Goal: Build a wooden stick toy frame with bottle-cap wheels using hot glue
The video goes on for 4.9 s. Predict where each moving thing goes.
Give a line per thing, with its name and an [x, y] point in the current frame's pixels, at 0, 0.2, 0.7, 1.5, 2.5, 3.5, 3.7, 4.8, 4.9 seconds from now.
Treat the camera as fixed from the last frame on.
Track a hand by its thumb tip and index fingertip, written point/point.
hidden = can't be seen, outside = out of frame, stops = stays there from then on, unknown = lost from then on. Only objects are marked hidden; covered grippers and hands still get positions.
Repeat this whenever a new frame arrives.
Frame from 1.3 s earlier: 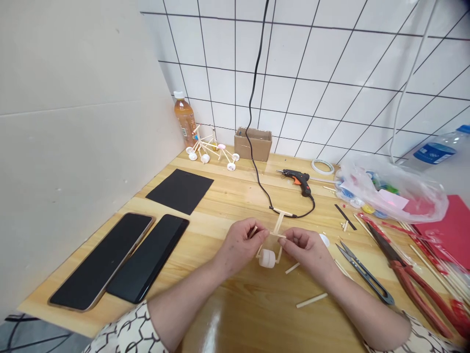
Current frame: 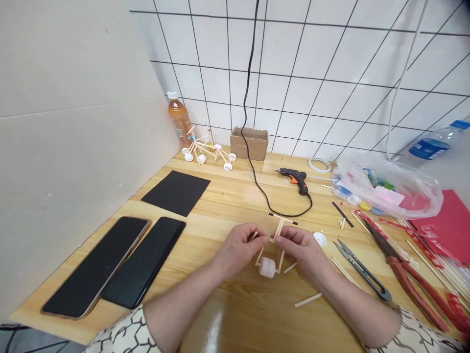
wooden stick toy frame with white bottle-cap wheel: [274, 245] [276, 246] [274, 245] [273, 240] [272, 236] [268, 234] [264, 232] [259, 244] [259, 244]
left hand: [271, 238]/[266, 247] [273, 239]/[267, 249] [271, 238]/[266, 246] [269, 234]/[266, 242] [272, 251]/[277, 251] [261, 233]/[256, 239] [254, 231]/[251, 239] [248, 238]/[252, 241] [248, 238]/[252, 242]
right hand: [274, 237]/[274, 242] [275, 237]/[276, 244] [279, 233]/[277, 243] [277, 236]/[274, 236] [278, 236]/[272, 222] [281, 247]/[274, 227] [294, 235]/[289, 226] [277, 233]/[270, 230] [276, 233]/[269, 230]

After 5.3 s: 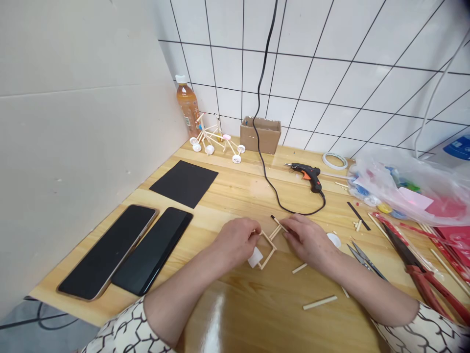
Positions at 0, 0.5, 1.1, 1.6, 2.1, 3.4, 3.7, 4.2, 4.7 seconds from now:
black and orange hot glue gun: [308, 173] [308, 173] [315, 162] [348, 155] [326, 204] [312, 219] stops
left hand: [256, 236]/[261, 239] [271, 272]/[258, 244] [265, 283]/[254, 250] [266, 282]/[255, 247] [264, 278]/[254, 247] [263, 272]/[253, 249] stops
right hand: [287, 232]/[277, 228] [319, 185]/[323, 184] [314, 172]/[316, 173] [361, 172]/[359, 178] [332, 225]/[328, 220] [324, 239]/[316, 228] stops

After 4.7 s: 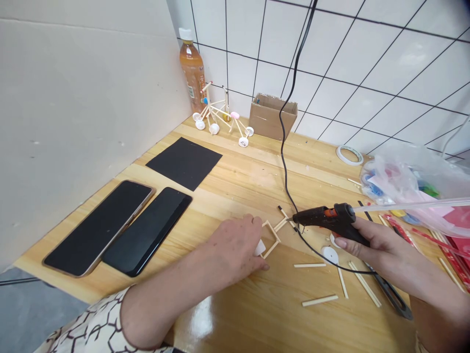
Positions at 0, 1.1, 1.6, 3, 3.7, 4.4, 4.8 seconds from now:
black and orange hot glue gun: [330, 220] [322, 227] [321, 229] [321, 231] [322, 229] [321, 231] [326, 225]
right hand: [334, 240]/[324, 224] [326, 247]/[310, 221] [325, 250]/[307, 222] [324, 252]/[307, 228] [325, 250]/[308, 224] [325, 251]/[307, 228] [328, 245]/[312, 224]

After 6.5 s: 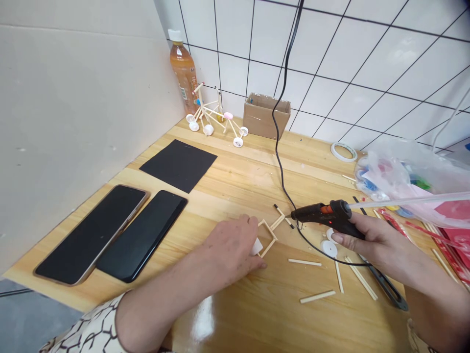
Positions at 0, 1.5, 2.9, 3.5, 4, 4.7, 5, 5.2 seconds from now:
black and orange hot glue gun: [328, 215] [320, 228] [320, 233] [313, 219] [306, 217] stops
right hand: [331, 236]/[316, 217] [325, 251]/[303, 225] [325, 254]/[307, 236] [320, 238]/[318, 246] [309, 236]/[294, 216] stops

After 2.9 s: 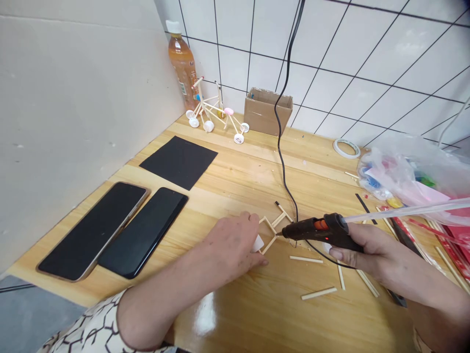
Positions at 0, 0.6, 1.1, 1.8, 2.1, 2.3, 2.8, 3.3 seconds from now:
black and orange hot glue gun: [323, 230] [316, 216] [309, 215] [306, 216] [306, 216] [306, 216] [310, 215] [326, 225]
left hand: [263, 259]/[253, 238] [262, 258]/[253, 237] [263, 257]/[255, 237] [263, 258]/[254, 236] [264, 257]/[254, 236] [264, 257]/[254, 237] [264, 263]/[252, 236] [251, 258]/[244, 238]
right hand: [328, 251]/[309, 233] [323, 235]/[321, 243] [312, 233]/[297, 213] [311, 236]/[297, 214] [310, 236]/[294, 213] [311, 236]/[296, 213] [314, 236]/[297, 214] [327, 245]/[309, 231]

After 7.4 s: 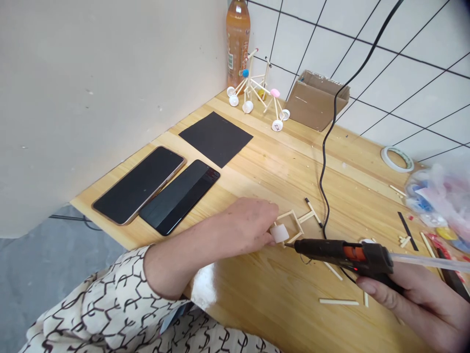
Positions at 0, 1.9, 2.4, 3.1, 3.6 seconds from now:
black and orange hot glue gun: [352, 258] [351, 255] [352, 255] [370, 236] [339, 221]
right hand: [360, 284]/[355, 279] [355, 282]/[369, 283] [359, 285]/[355, 282] [368, 264]/[353, 249] [343, 249]/[324, 221]

